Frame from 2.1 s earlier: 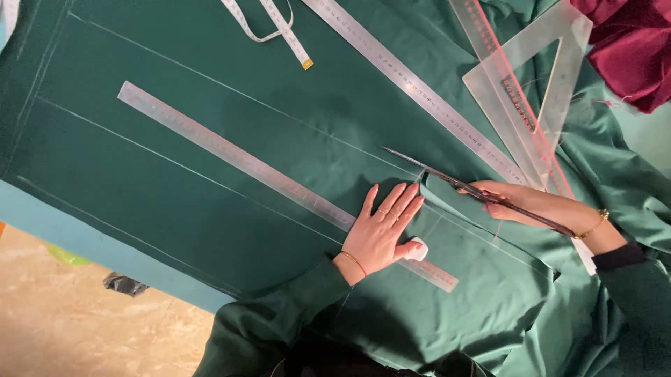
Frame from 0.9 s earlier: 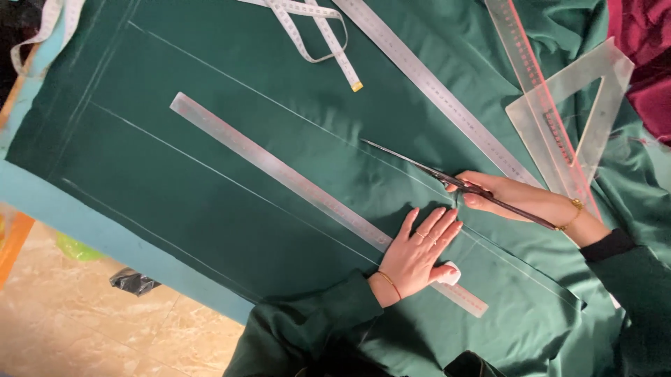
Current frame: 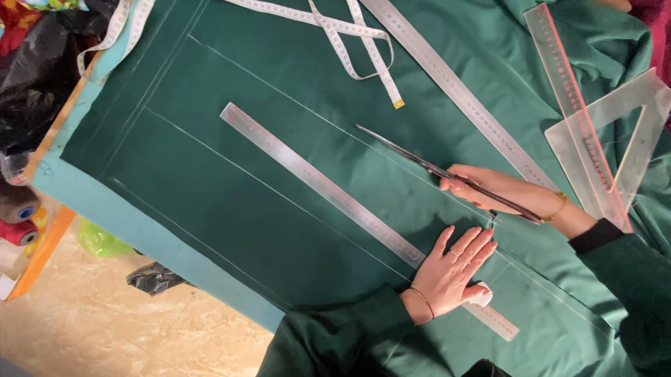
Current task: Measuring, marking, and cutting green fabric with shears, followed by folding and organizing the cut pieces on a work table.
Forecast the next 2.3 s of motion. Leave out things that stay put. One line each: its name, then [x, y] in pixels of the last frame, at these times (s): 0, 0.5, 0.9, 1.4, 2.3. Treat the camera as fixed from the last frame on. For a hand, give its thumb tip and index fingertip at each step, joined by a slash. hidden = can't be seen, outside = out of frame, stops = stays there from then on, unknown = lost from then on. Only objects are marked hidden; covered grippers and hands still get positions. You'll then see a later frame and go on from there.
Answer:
tailor's shears: [446, 175] [415, 156] [387, 141] [350, 119] [284, 85]
right hand: [447, 186]/[451, 199] [413, 160]/[420, 182] [384, 144]/[403, 167] [341, 118]/[365, 142] [274, 82]/[298, 112]

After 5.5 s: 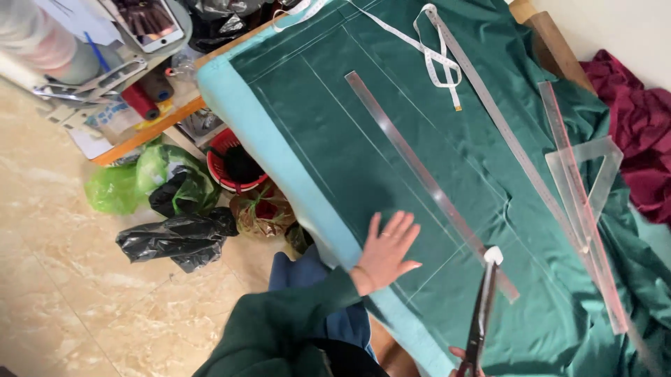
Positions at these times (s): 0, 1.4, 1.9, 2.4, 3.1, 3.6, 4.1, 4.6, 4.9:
tailor's shears: [477, 335] [213, 161] [203, 103] [175, 53] [209, 81] [224, 71] [241, 62] [251, 55] [265, 45]
narrow green fabric strip: hidden hidden [270, 69] [274, 72] [275, 69] [281, 70] [272, 60] [272, 56] [269, 54]
left hand: [421, 263]/[418, 226] [219, 93]/[224, 85] [261, 76]/[257, 85] [263, 86]/[260, 92] [262, 83]/[257, 89] [264, 86]/[260, 92] [253, 75]/[251, 83] [248, 72]/[245, 81] [244, 71]/[243, 79]
right hand: [465, 350]/[451, 342] [230, 158]/[199, 175] [195, 102]/[201, 108] [154, 27]/[173, 49] [202, 73]/[192, 84] [222, 56]/[212, 75] [243, 50]/[224, 67] [250, 44]/[233, 63] [265, 34]/[249, 55]

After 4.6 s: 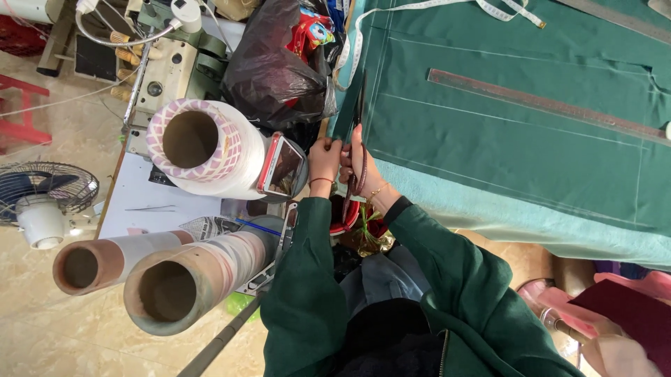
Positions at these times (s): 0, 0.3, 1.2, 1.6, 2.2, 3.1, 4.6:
tailor's shears: [359, 131] [363, 109] [370, 83] [370, 72] [371, 82] [388, 118] outside
narrow green fabric strip: [346, 113] [344, 114] [344, 115] [340, 119] [342, 122] [354, 139] [333, 184]
left hand: [337, 142]/[338, 151] [336, 145]/[337, 151] [337, 150]/[339, 156] [336, 152]/[339, 155] [336, 158]/[338, 163] [345, 205]/[349, 207] [336, 177]/[316, 185]
right hand: [358, 124]/[343, 149] [361, 105]/[347, 131] [363, 84]/[353, 112] [364, 72]/[352, 101] [369, 76]/[356, 104] [390, 96]/[374, 127] outside/[665, 299]

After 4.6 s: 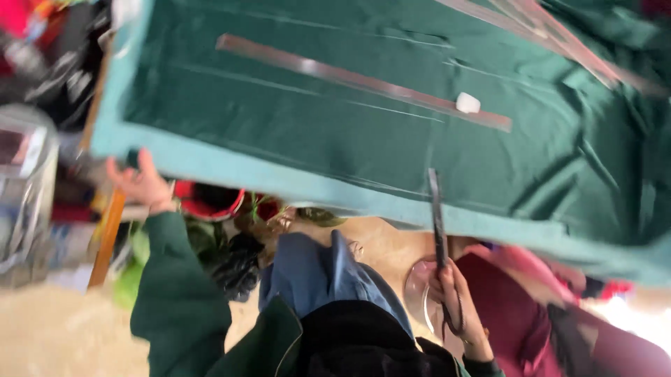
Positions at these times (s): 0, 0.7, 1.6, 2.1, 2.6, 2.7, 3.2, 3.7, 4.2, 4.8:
tailor's shears: [440, 249] [431, 190] outside outside stops
short steel ruler: [365, 83] [365, 83] [365, 83] [417, 104] [431, 107] [434, 106] [639, 54] outside outside outside
white tailor's chalk: [468, 103] [468, 103] [468, 103] [487, 126] [479, 133] [480, 136] [633, 158] [636, 163] [638, 168] [638, 168]
chalk-marked green fabric panel: [356, 110] [367, 113] [411, 131] [411, 133] [405, 142] [419, 142] [458, 152] [469, 149] [470, 150] [455, 130]
left hand: [136, 152]/[106, 160] [172, 117]/[143, 111] [286, 89]/[272, 103] [284, 115]/[271, 104] [288, 97]/[271, 98] [309, 86]/[293, 87] [486, 129]/[476, 114] [437, 115]/[417, 101] [471, 154]/[469, 139] [429, 151]/[424, 144]
right hand: [441, 269]/[429, 268] [424, 221]/[423, 218] [609, 166]/[627, 155] [481, 140]/[494, 115] [471, 142]/[487, 128] [471, 142]/[488, 127] [632, 148]/[631, 148] [625, 156]/[640, 146] [554, 185]/[578, 181] [495, 147]/[528, 140]

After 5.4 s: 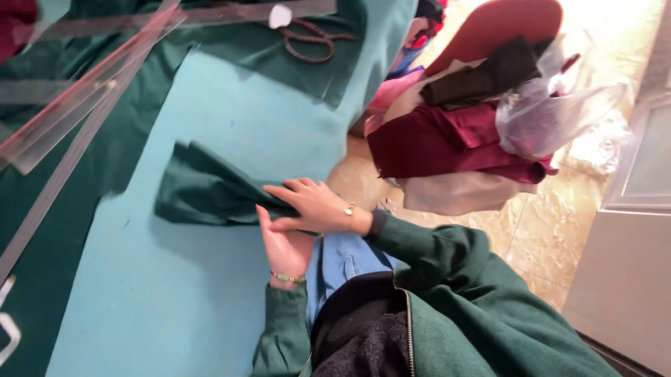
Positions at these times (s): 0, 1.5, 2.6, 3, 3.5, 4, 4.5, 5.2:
tailor's shears: [294, 34] [291, 38] outside [10, 4] [23, 5] stops
short steel ruler: [189, 17] [189, 17] [189, 17] [189, 17] [189, 17] [124, 21] [36, 36] outside
white tailor's chalk: [280, 16] [280, 16] [280, 16] [280, 16] [280, 16] [284, 25] [247, 9] [101, 89]
clear ruler with red edge: [84, 89] [84, 89] [84, 89] [84, 89] [84, 89] [84, 89] [84, 89] [107, 115]
left hand: [257, 197]/[290, 200] [223, 324]/[190, 333] [137, 233]/[105, 246] [127, 240]/[100, 260] [126, 242]/[95, 259] [157, 243]/[121, 249] [137, 298]/[107, 315] [96, 322]/[67, 350]
right hand: [275, 228]/[267, 188] [315, 50]/[306, 15] [112, 1]/outside outside outside [282, 32]/[286, 15] [245, 11]/[260, 21] [105, 89]/[116, 82]

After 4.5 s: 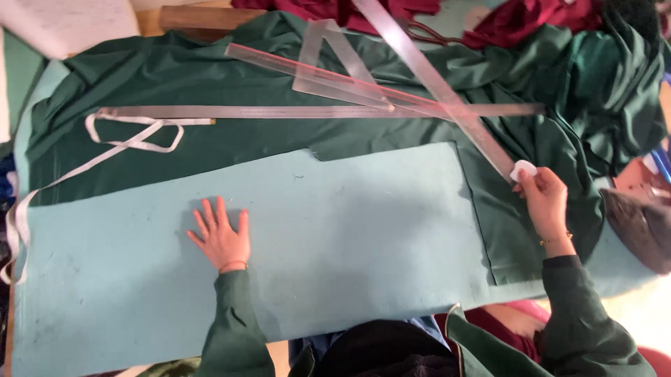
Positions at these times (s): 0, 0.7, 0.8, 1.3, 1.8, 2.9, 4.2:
short steel ruler: [440, 89] [307, 92] [304, 99] [305, 104] [308, 101] outside [347, 20]
white tailor's chalk: [523, 171] [380, 95] [373, 102] [373, 115] [373, 113] outside hidden
long steel ruler: [320, 111] [320, 111] [320, 111] [320, 111] [327, 122] outside [371, 27]
clear ruler with red edge: [346, 86] [346, 84] [337, 88] [330, 93] [322, 94] outside [390, 6]
clear triangular set square: [335, 73] [335, 73] [331, 69] [331, 74] [328, 72] outside outside
left hand: [244, 214]/[219, 199] [206, 192]/[175, 185] [200, 189]/[170, 183] [194, 186]/[163, 181] [192, 183]/[162, 181] [199, 184]/[176, 177] [197, 183]/[176, 173]
right hand: [521, 171]/[521, 184] [383, 98]/[390, 100] [376, 102]/[382, 106] [370, 120]/[376, 114] [370, 117]/[377, 117] outside [442, 1]/outside

